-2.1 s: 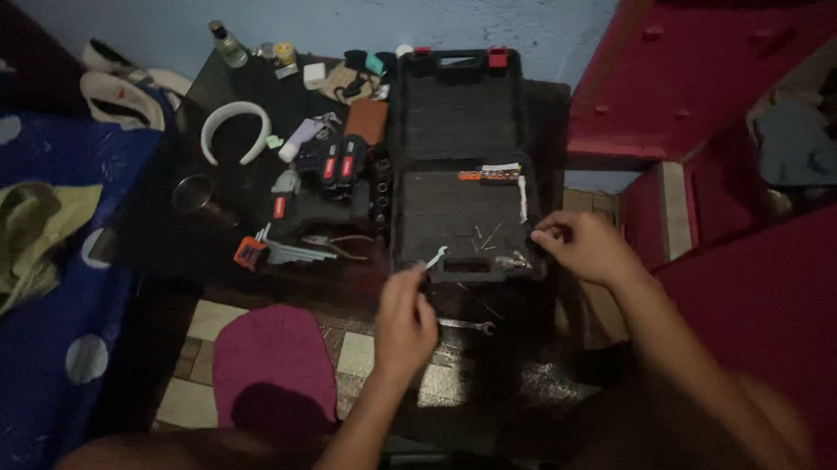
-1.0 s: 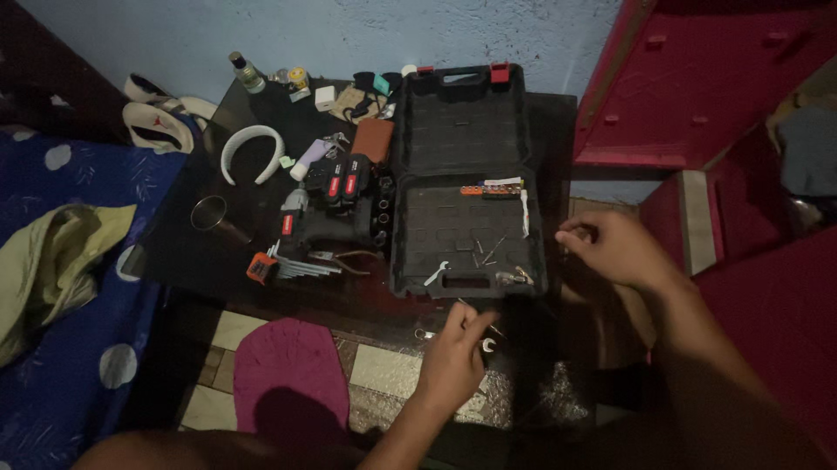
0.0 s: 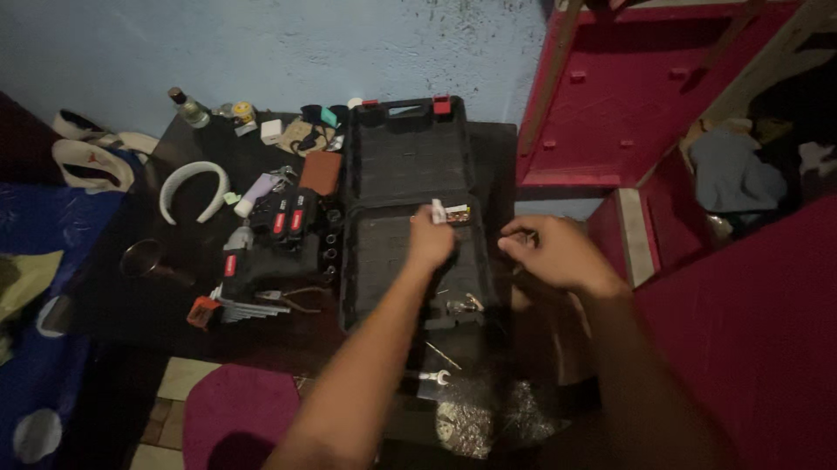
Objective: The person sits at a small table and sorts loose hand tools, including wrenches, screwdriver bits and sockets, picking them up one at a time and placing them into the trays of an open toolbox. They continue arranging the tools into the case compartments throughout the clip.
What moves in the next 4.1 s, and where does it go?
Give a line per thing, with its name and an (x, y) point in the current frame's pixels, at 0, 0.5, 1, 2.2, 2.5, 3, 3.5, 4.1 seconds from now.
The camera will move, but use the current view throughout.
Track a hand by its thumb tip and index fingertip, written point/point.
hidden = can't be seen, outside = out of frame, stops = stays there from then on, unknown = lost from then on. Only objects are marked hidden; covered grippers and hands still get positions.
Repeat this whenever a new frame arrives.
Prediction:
white tube with red print: (438, 211) (429, 236) (413, 275) (243, 352) (241, 346) (217, 369) (226, 364) (209, 374)
white tube with dark cap: (456, 209) (472, 205) (406, 248) (292, 339) (290, 332) (278, 331) stops
left hand: (446, 223)/(445, 211) (465, 211)/(458, 209) (417, 278)/(424, 251) (279, 330)/(260, 308) (274, 330)/(261, 308) (266, 344)/(248, 326) (278, 346)/(260, 325) (266, 341)/(257, 324)
right hand: (505, 245)/(507, 234) (503, 253)/(507, 240) (443, 249)/(427, 252) (305, 346)/(300, 337) (308, 339)/(298, 328) (293, 326)/(291, 320) (304, 299)/(312, 292) (470, 213)/(463, 206)

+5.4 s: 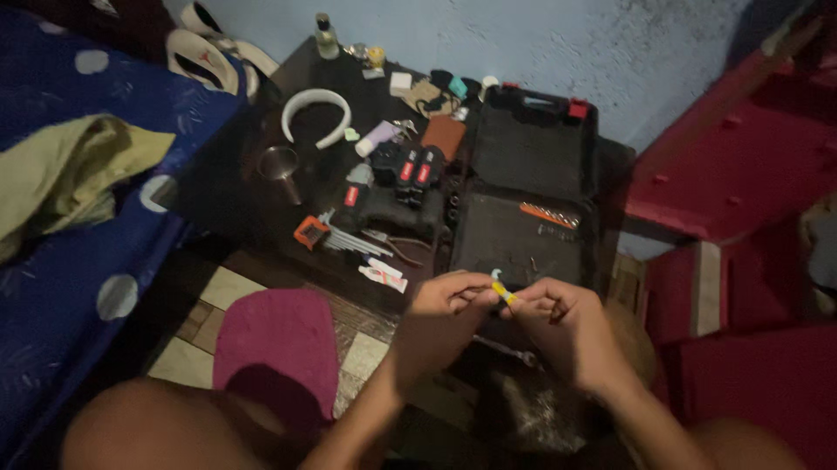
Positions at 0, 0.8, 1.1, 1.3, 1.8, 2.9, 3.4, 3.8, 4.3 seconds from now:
small yellow tube: (504, 292) (517, 301) (469, 275) (384, 266) (389, 283) (393, 274) stops
small metal ring piece: (556, 292) (556, 292) (556, 292) (556, 292) (556, 292) (556, 292) (565, 290) (573, 288) hidden
left hand: (494, 295)/(500, 287) (512, 300)/(518, 293) (461, 268)/(466, 262) (379, 256)/(378, 252) (379, 283)/(373, 277) (513, 325)/(511, 316) (568, 302)/(568, 299) (568, 291)/(575, 282) (399, 271)/(411, 261)
right hand: (518, 308)/(512, 309) (522, 315)/(533, 326) (520, 308)/(514, 284) (552, 284)/(542, 277) (560, 290)/(555, 287) (592, 285)/(594, 277) (637, 288)/(633, 280) (641, 290)/(640, 283) (609, 291)/(608, 281)

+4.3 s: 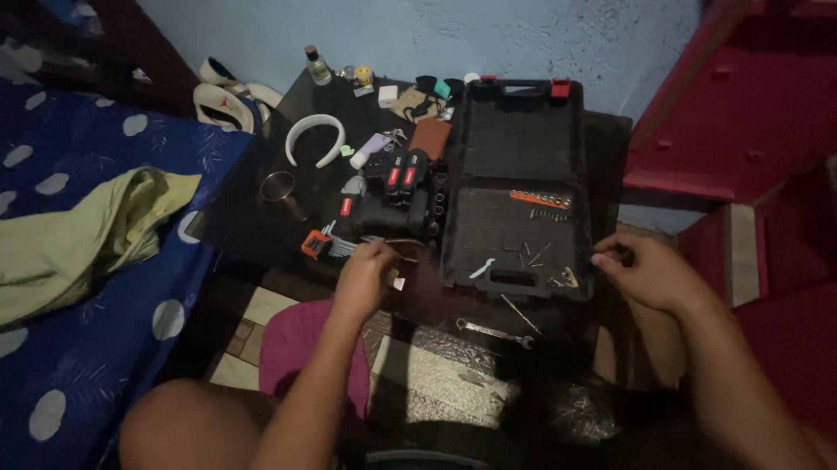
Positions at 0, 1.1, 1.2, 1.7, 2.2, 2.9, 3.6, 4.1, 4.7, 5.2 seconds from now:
small beige wall plug: (572, 275) (572, 275) (572, 275) (572, 275) (534, 270) (479, 261) (413, 278) stops
left hand: (387, 269)/(397, 258) (501, 335)/(516, 317) (503, 332)/(525, 313) (535, 310)/(544, 292) (565, 274)/(565, 264) (475, 261)/(476, 247) (349, 275)/(346, 259) (349, 264)/(345, 252) (393, 267)/(395, 259) (406, 270)/(409, 261)
right hand: (595, 261)/(596, 252) (604, 268)/(607, 259) (605, 269)/(608, 259) (606, 267)/(609, 259) (601, 263)/(603, 254) (487, 268)/(486, 261) (411, 280)/(415, 277) (452, 260)/(453, 254) (556, 277)/(568, 265) (568, 274)/(577, 268)

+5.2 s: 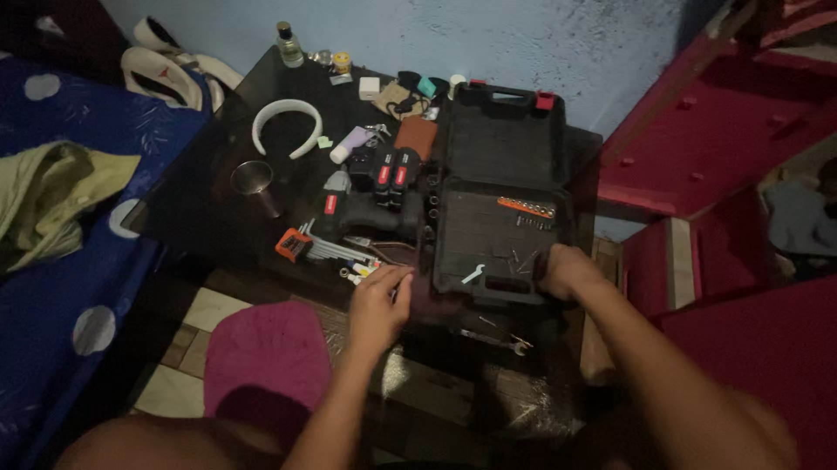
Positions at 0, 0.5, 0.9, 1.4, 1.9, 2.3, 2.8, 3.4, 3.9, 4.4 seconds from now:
small metal screw: hidden (493, 252) (370, 269) (379, 265) hidden hidden hidden hidden hidden hidden
bunch of thin metal bits: (522, 261) (522, 261) (522, 261) (522, 261) (522, 261) hidden hidden hidden (514, 220) (379, 262)
left hand: (407, 278)/(409, 268) (406, 276)/(408, 266) (373, 276)/(376, 264) (310, 268)/(312, 258) (312, 268)/(309, 260) (343, 259)/(344, 254) (458, 295)/(456, 296) (505, 253)/(502, 252) (509, 242)/(510, 240) (369, 263)/(371, 254)
right hand: (549, 281)/(556, 275) (494, 253)/(489, 246) (376, 273)/(373, 268) (388, 270)/(386, 263) (398, 280)/(400, 274) (518, 250)/(519, 238) (530, 264)/(518, 256) (531, 246)/(531, 237) (565, 237)/(565, 228) (470, 251)/(469, 244)

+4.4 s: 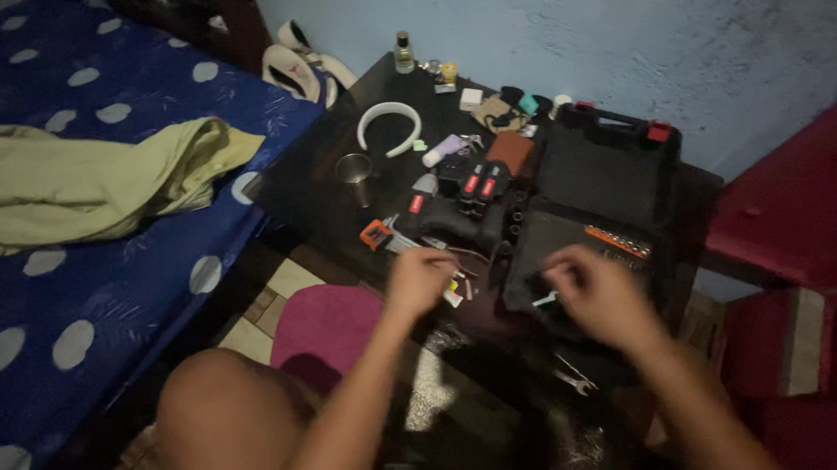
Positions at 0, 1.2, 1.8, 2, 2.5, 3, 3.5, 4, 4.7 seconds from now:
bunch of thin metal bits: (458, 269) (411, 268) hidden hidden hidden hidden hidden hidden hidden
bunch of small metal screws: (622, 335) (622, 335) (622, 335) (622, 335) (622, 335) (616, 317) (621, 323) (626, 330) (629, 291)
left hand: (448, 268)/(451, 260) (406, 277)/(403, 262) (470, 273)/(468, 271) (558, 297)/(555, 293) (649, 303)/(643, 300) (622, 309)/(618, 301) (619, 334)/(612, 311) (629, 326)/(618, 311) (538, 296)/(533, 282)
right hand: (553, 277)/(553, 270) (438, 274)/(446, 266) (632, 327)/(636, 315) (628, 340)/(627, 324) (634, 335)/(636, 332) (644, 328)/(635, 321) (645, 332)/(640, 330) (650, 334)/(639, 326) (634, 301)/(635, 285)

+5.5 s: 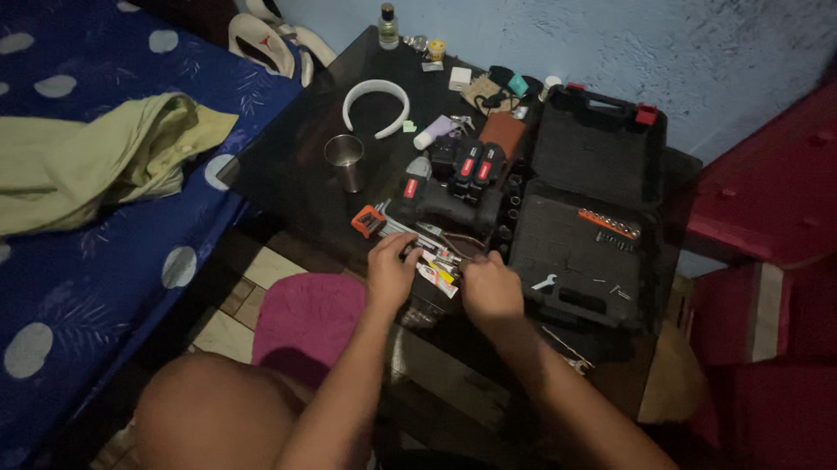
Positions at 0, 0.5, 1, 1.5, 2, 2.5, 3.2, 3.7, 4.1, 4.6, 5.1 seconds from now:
pair of short silver screws: (619, 291) (619, 291) (619, 291) (619, 291) (619, 291) (625, 290) (618, 279) (539, 279) (481, 268) hidden hidden
left hand: (421, 249)/(414, 235) (415, 248)/(411, 231) (488, 269)/(484, 250) (618, 273)/(617, 266) (607, 270)/(603, 271) (624, 269)/(613, 268) (566, 311)/(561, 311) (538, 287)/(542, 281) (434, 252)/(432, 245) (416, 268)/(417, 260) (412, 264)/(410, 255)
right hand: (468, 277)/(465, 272) (485, 273)/(487, 268) (680, 293)/(686, 282) (654, 307)/(669, 294) (640, 301)/(645, 299) (644, 287)/(644, 281) (630, 283)/(633, 280) (548, 283)/(543, 282) (488, 270)/(490, 267) (483, 271)/(484, 273) (477, 271)/(484, 262)

